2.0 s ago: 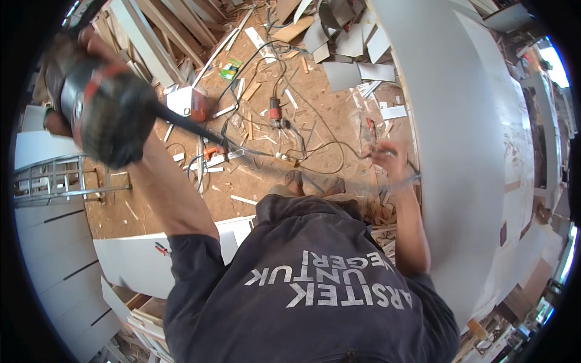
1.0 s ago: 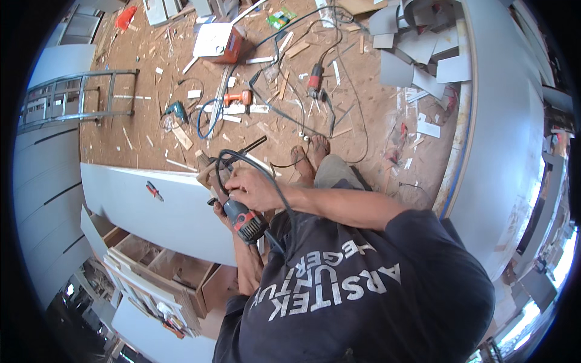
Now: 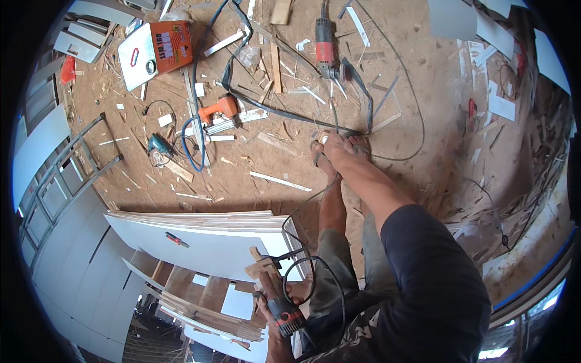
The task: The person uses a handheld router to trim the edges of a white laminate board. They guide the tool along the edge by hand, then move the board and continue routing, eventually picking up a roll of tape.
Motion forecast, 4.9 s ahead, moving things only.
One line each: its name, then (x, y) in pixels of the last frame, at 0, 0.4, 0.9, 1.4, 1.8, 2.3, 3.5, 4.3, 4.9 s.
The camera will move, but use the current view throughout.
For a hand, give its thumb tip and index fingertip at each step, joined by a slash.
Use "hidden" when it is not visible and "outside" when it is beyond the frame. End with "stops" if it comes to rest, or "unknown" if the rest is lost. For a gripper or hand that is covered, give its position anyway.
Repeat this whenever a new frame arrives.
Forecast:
black and red handheld router: (277, 299) (272, 302) outside hidden outside outside outside (454, 354) (439, 357)
black power cord: (329, 268) (331, 271) outside hidden hidden outside outside outside outside
left hand: (258, 297)/(266, 276) (246, 303)/(259, 274) outside/(156, 342) unknown
right hand: (326, 133)/(322, 144) (312, 173)/(306, 156) unknown

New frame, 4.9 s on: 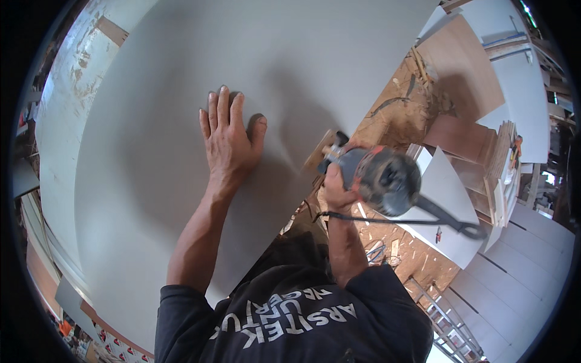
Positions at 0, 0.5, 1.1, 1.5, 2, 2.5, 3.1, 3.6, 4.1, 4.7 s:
black and red handheld router: (374, 175) (425, 72) (436, 13) outside outside outside outside outside outside outside
black power cord: (390, 221) (438, 116) (450, 57) (458, 44) (473, 26) (475, 14) (476, 9) (476, 6) (483, 7) outside
left hand: (258, 121)/(239, 96) (253, 125)/(236, 98) (353, 104)/(352, 82) (377, 49)/(367, 29) outside outside outside outside outside outside
right hand: (334, 162)/(361, 142) (399, 65)/(412, 62) (420, 10)/(433, 15) outside outside outside outside outside outside outside

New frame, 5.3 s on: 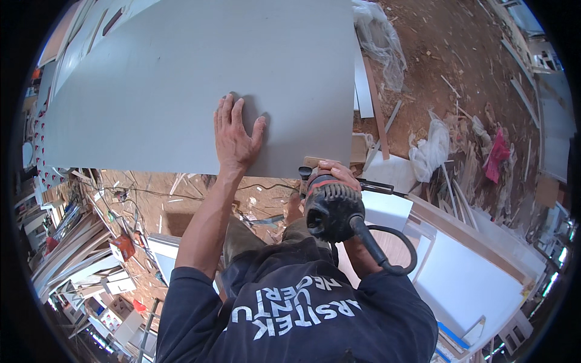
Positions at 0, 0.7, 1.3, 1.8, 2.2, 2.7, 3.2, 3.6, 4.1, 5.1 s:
black and red handheld router: (330, 201) (371, 190) (372, 111) (350, 33) (348, 4) (351, 6) outside outside outside outside
black power cord: (404, 240) (320, 213) (366, 161) (378, 113) (373, 117) (294, 36) (305, 45) (318, 50) (332, 58) (340, 68)
left hand: (260, 120)/(241, 101) (264, 118)/(245, 98) (268, 115)/(247, 96) (260, 133)/(240, 112) (291, 203)/(283, 188) (248, 98)/(245, 105) (268, 112)/(263, 119) (277, 115)/(269, 123) (280, 119)/(271, 122) (283, 121)/(273, 124)
right hand: (316, 191)/(333, 170) (328, 195)/(358, 155) (337, 123)/(357, 93) (325, 52)/(334, 31) (324, 21)/outside (320, 23)/(338, 3) (321, 4)/outside outside outside outside

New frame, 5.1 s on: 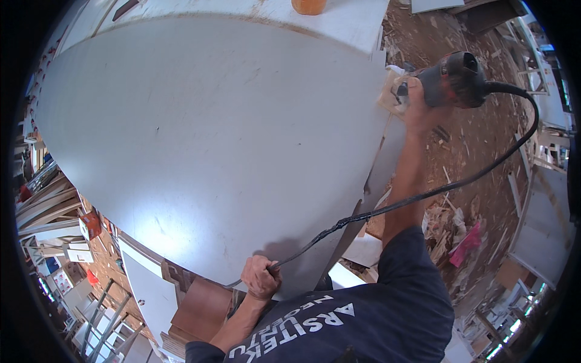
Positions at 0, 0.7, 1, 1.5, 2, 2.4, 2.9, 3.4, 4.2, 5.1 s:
black and red handheld router: (443, 84) (449, 47) (505, 126) outside outside outside (332, 309) (314, 322) (403, 189) (440, 55)
laminate offcut strip: (379, 172) (379, 172) (379, 172) (345, 305) (337, 351) (360, 325) hidden hidden hidden hidden
black power cord: (350, 220) (341, 201) (343, 200) (342, 341) outside (363, 352) (269, 315) (263, 301) (310, 274) (421, 211)
left hand: (278, 260)/(269, 262) (276, 257)/(269, 261) (273, 253)/(267, 255) (308, 334)/(312, 325) (273, 362)/(275, 358) (322, 337)/(333, 327) (229, 315)/(242, 314) (224, 291)/(248, 305) (274, 300)/(292, 321) (382, 269)/(373, 304)
right hand: (412, 79)/(436, 71) (420, 45)/(443, 42) (465, 104)/(493, 107) outside unknown

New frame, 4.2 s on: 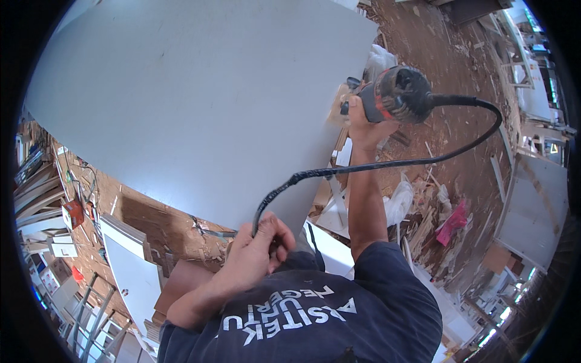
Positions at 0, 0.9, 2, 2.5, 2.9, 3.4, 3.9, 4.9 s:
black and red handheld router: (390, 97) (411, 8) (347, 273) (310, 279) (331, 238) (401, 54) (409, 5) (347, 223)
black power cord: (309, 173) (409, 86) (263, 242) (249, 279) (256, 246) (337, 140) (351, 128) (280, 202)
left hand: (269, 209)/(290, 245) (387, 130)/(386, 187) (220, 229)/(233, 236) (220, 276)/(223, 275) (227, 254)/(234, 255) (299, 185)/(300, 190) (305, 170)/(316, 157) (209, 182)/(199, 172)
right hand: (353, 96)/(384, 85) (390, 4)/(408, 3) (309, 265)/(346, 238) (283, 276)/(315, 254) (294, 228)/(329, 196) (368, 49)/(399, 42) (383, 2)/(399, 1) (309, 221)/(343, 204)

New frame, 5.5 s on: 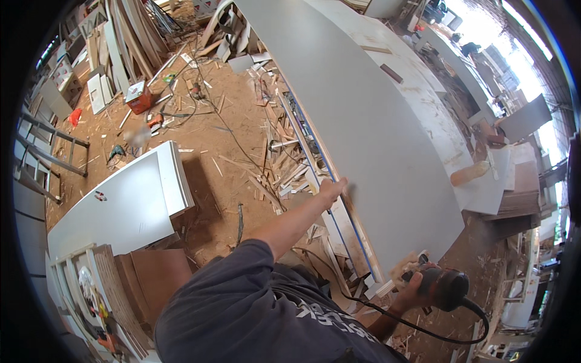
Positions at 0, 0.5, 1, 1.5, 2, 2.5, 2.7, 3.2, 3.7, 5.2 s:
black and red handheld router: (436, 285) (415, 242) (305, 84) outside outside outside outside outside outside outside
large white laminate board: (372, 141) (366, 128) (321, 49) stops
black power cord: (390, 315) (368, 274) (318, 171) (254, 50) (210, 9) outside outside outside outside outside
left hand: (347, 177)/(337, 187) (349, 180)/(342, 190) (261, 153)/(279, 153) (216, 74)/(224, 76) (189, 18)/(188, 23) (185, 3)/(184, 6) (187, 3)/(187, 5) outside outside outside
right hand: (418, 272)/(445, 269) (397, 227)/(424, 232) (281, 84)/(307, 74) outside outside outside outside outside outside outside

